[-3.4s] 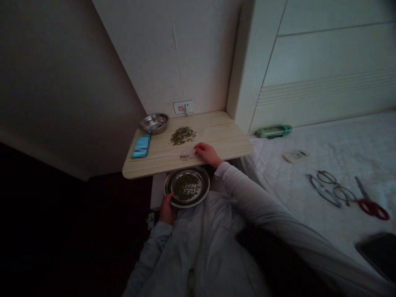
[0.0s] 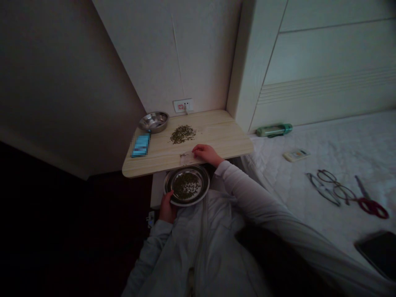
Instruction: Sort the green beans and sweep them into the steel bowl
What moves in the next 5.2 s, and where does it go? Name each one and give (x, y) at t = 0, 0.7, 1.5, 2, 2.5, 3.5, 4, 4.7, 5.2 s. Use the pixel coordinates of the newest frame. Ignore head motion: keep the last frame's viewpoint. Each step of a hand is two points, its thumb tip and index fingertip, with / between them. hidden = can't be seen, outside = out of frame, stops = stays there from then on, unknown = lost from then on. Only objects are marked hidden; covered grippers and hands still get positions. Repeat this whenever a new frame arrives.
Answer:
steel bowl with green beans: hidden (186, 185) (186, 186) (186, 186) (194, 182) stops
clear plastic protractor: (187, 158) (187, 158) (183, 150) (185, 149) (198, 140) (200, 150) (198, 151) (198, 149) (198, 148)
right hand: (195, 153)/(192, 153) (195, 152)/(192, 153) (189, 149)/(190, 149) (191, 149)/(194, 151) (204, 139)/(204, 141) (206, 150)/(208, 151) (206, 152)/(208, 153) (207, 149)/(207, 150) (207, 145)/(206, 146)

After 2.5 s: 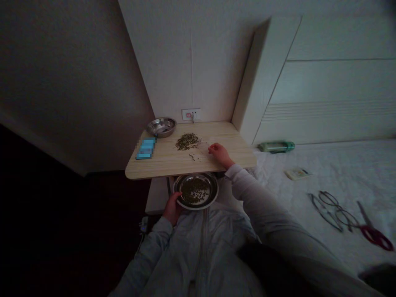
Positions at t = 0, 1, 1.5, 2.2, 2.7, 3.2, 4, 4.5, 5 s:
clear plastic protractor: (204, 148) (204, 159) (203, 160) (202, 158) (203, 156) (203, 155) (201, 159) (202, 157) (205, 158)
right hand: (209, 149)/(209, 150) (211, 159)/(212, 161) (211, 161)/(211, 162) (211, 158)/(211, 159) (211, 154)/(211, 155) (211, 151)/(209, 152) (208, 154)/(207, 156) (209, 154)/(208, 156) (213, 154)/(212, 156)

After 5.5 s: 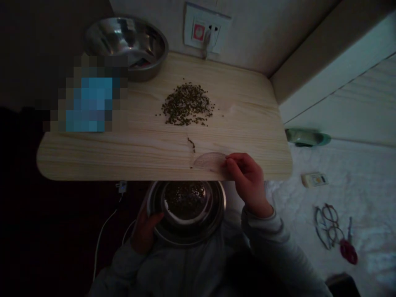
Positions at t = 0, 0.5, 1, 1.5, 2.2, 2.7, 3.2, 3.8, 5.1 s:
clear plastic protractor: (211, 163) (210, 164) (211, 166) (212, 167) (213, 166) (204, 170) (217, 154) (218, 154) (180, 152)
left hand: (162, 209)/(160, 201) (163, 210)/(158, 198) (163, 214)/(158, 206) (164, 210)/(160, 198) (165, 211)/(161, 198) (164, 209)/(161, 192) (164, 208)/(161, 195) (162, 209)/(160, 198) unknown
right hand: (230, 163)/(227, 160) (228, 164)/(225, 161) (229, 167)/(227, 164) (230, 168)/(228, 164) (230, 170)/(228, 165) (222, 174)/(219, 169) (233, 166)/(231, 160) (234, 164)/(233, 161) (197, 165)/(192, 163)

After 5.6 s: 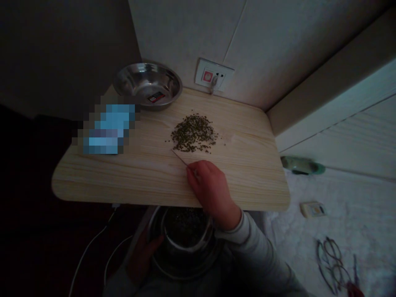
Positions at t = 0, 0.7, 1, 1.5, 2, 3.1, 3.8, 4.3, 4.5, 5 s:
steel bowl with green beans: (186, 236) (187, 236) (187, 235) (187, 235) (186, 234) hidden (180, 234) stops
clear plastic protractor: (181, 158) (212, 163) (208, 174) (214, 180) (210, 184) (205, 183) (187, 190) (179, 201) (184, 200) (212, 180)
small batch of green beans: (195, 168) (195, 168) (193, 173) (192, 176) (191, 177) (191, 176) (192, 171) stops
right hand: (189, 172)/(187, 173) (227, 169)/(226, 169) (225, 178)/(224, 180) (230, 185)/(229, 187) (228, 188)/(226, 189) (222, 188)/(220, 189) (205, 192)/(202, 193) (197, 202)/(195, 202) (204, 203)/(201, 202) (229, 186)/(228, 187)

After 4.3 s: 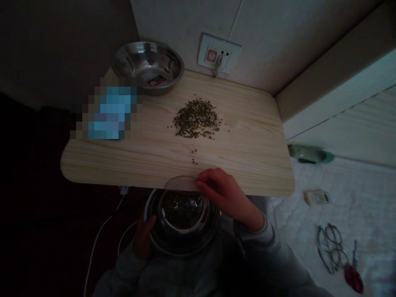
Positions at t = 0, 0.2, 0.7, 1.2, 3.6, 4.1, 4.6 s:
clear plastic protractor: (183, 184) (187, 183) (215, 165) (213, 162) (211, 162) (211, 160) (205, 160)
left hand: (157, 223)/(157, 211) (156, 222)/(155, 209) (154, 220)/(156, 213) (153, 226)/(155, 219) unknown
right hand: (200, 185)/(198, 186) (206, 186)/(204, 186) (232, 171)/(231, 172) (230, 168)/(228, 168) (227, 169)/(226, 169) (227, 167)/(226, 167) (222, 168)/(220, 168)

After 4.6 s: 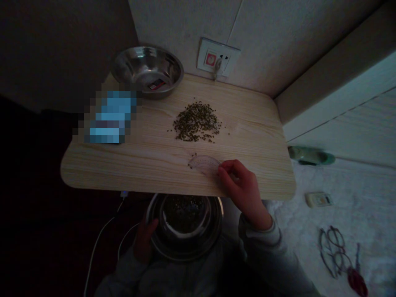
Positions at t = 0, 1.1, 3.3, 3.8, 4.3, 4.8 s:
steel bowl with green beans: (184, 219) (184, 219) hidden (172, 220) (176, 220) (179, 219)
clear plastic protractor: (205, 164) (203, 166) (171, 176) (175, 193) (209, 160) (203, 147)
right hand: (222, 172)/(220, 172) (220, 173)/(219, 173) (189, 173)/(184, 172) (188, 191)/(183, 190) (226, 168)/(222, 166) (219, 149)/(216, 148)

